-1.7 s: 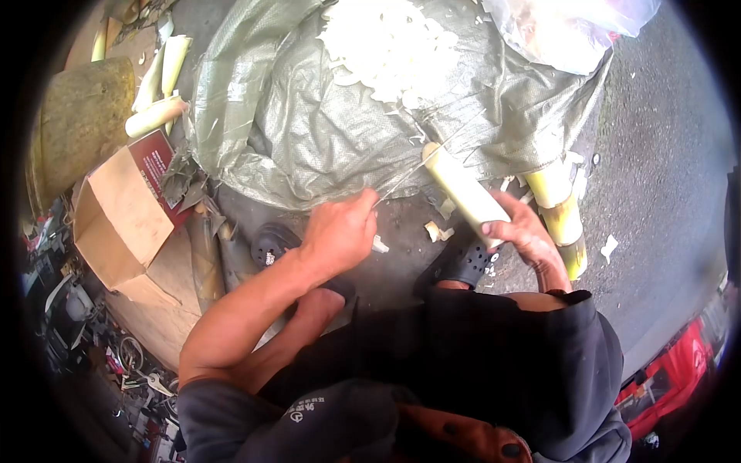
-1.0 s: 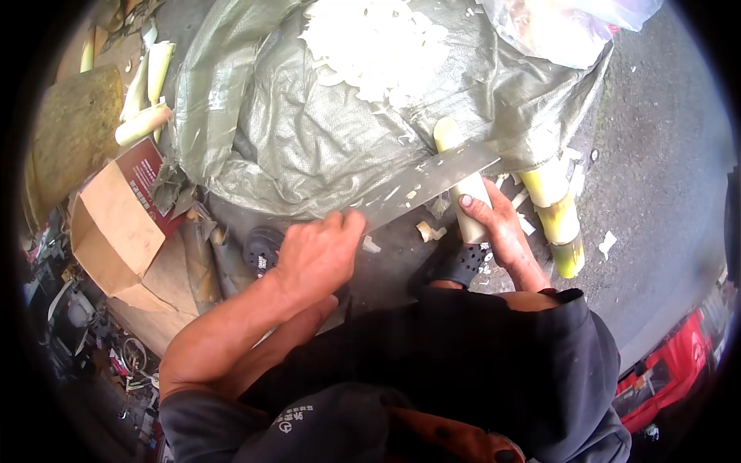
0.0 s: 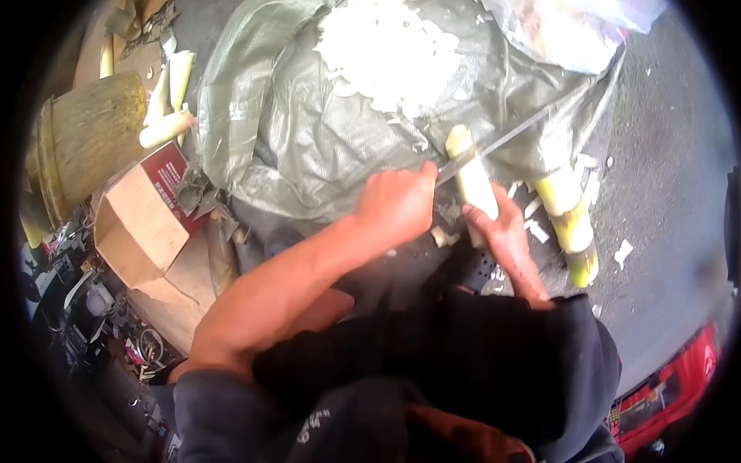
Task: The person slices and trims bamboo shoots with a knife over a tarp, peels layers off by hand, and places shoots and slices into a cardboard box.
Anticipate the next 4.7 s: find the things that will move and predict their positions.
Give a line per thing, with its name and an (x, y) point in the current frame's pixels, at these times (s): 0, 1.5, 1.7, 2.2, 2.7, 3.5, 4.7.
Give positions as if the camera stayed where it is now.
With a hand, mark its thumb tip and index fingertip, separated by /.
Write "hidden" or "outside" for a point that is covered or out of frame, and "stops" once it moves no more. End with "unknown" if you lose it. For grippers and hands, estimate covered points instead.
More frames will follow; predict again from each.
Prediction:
steel cleaver: (489, 147) (433, 158) (418, 167) (308, 153) stops
pale bamboo shoot: (472, 182) (447, 208) (447, 196) (440, 175) (412, 182) (422, 169) (433, 176)
left hand: (419, 192)/(419, 184) (365, 204)/(366, 198) (369, 210)/(363, 200) (317, 207)/(319, 208) (362, 207)/(359, 196) (411, 178)/(408, 179) (397, 154)/(408, 158)
right hand: (466, 206)/(477, 180) (452, 222)/(439, 204) (436, 214)/(434, 191) (446, 196)/(444, 167) (440, 213)/(412, 176) (407, 223)/(419, 171) (415, 211)/(434, 157)

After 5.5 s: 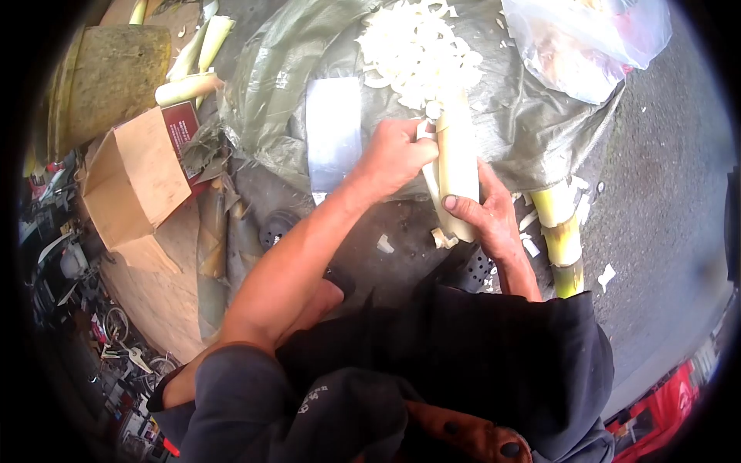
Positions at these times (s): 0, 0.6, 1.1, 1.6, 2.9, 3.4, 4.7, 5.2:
pale bamboo shoot: (459, 168) (460, 166) (461, 164) (471, 164) (466, 167) (469, 179) (468, 177) (477, 163)
white bamboo sheath layer: (430, 168) (434, 187) (417, 174) (420, 182) (403, 193) (375, 185) hidden hidden
left hand: (429, 149)/(444, 142) (432, 150)/(437, 128) (422, 136)/(424, 117) (413, 140)/(419, 114) (397, 157)/(404, 131) (331, 160)/(344, 128) (230, 212)/(227, 187) (327, 210)/(313, 205)
right hand: (451, 202)/(456, 156) (464, 182)/(457, 159) (470, 177)/(457, 158) (466, 169)/(469, 138) (454, 158)/(464, 138) (485, 160)/(466, 142) (471, 154)/(456, 144) (475, 153)/(483, 136)

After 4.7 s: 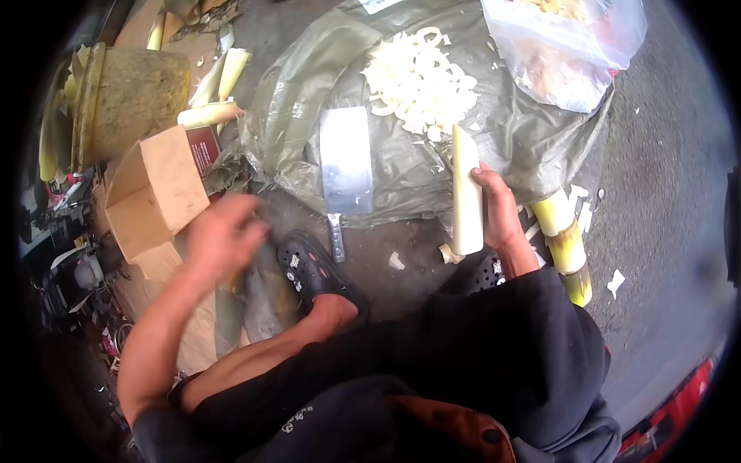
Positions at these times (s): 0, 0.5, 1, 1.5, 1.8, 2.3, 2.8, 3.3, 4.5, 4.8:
steel cleaver: (346, 161) (347, 160) (348, 180) (439, 152) (454, 163) (455, 173) (478, 157) (486, 140) (317, 128) (337, 194)
pale bamboo shoot: (467, 191) (472, 180) (473, 178) (471, 162) (468, 167) (467, 173) (466, 169) (466, 165) (476, 165) (497, 183)
small bamboo shoot tip: hidden hidden hidden hidden hidden hidden hidden hidden (465, 135) (478, 127)
left hand: (254, 227)/(251, 204) (341, 230)/(328, 226) (319, 260)/(320, 244) (394, 207)/(395, 188) (403, 213)/(406, 191) (397, 228)/(400, 208) (427, 213)/(422, 200) (436, 194)/(430, 186) (262, 200)/(266, 180) (306, 261)/(305, 254)
right hand: (467, 169)/(455, 163) (472, 168)/(481, 153) (476, 174)/(483, 156) (469, 180)/(492, 151) (464, 183)/(486, 150) (462, 185)/(487, 151) (464, 190)/(486, 152) (464, 190)/(483, 151) (464, 155)/(489, 124) (474, 137)/(483, 118)

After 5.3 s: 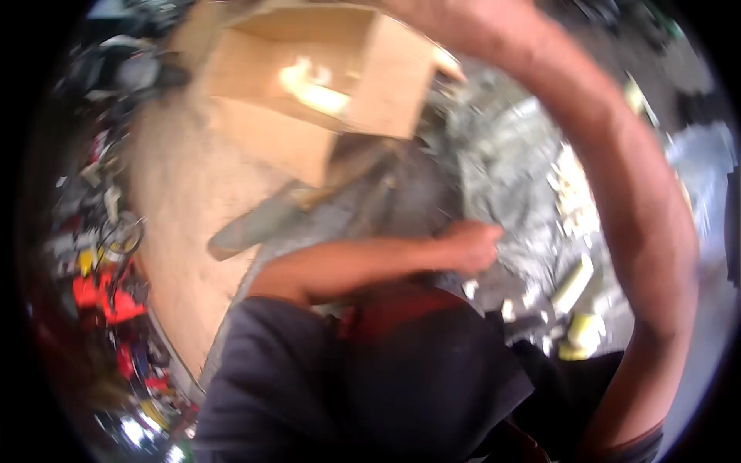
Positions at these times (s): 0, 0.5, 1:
steel cleaver: (552, 238) (577, 248) (577, 239)
left hand: (489, 250)/(486, 243) (536, 255)/(535, 250) (542, 231)/(539, 233)
right hand: outside (586, 276)/(604, 270) (607, 262)/(620, 262)

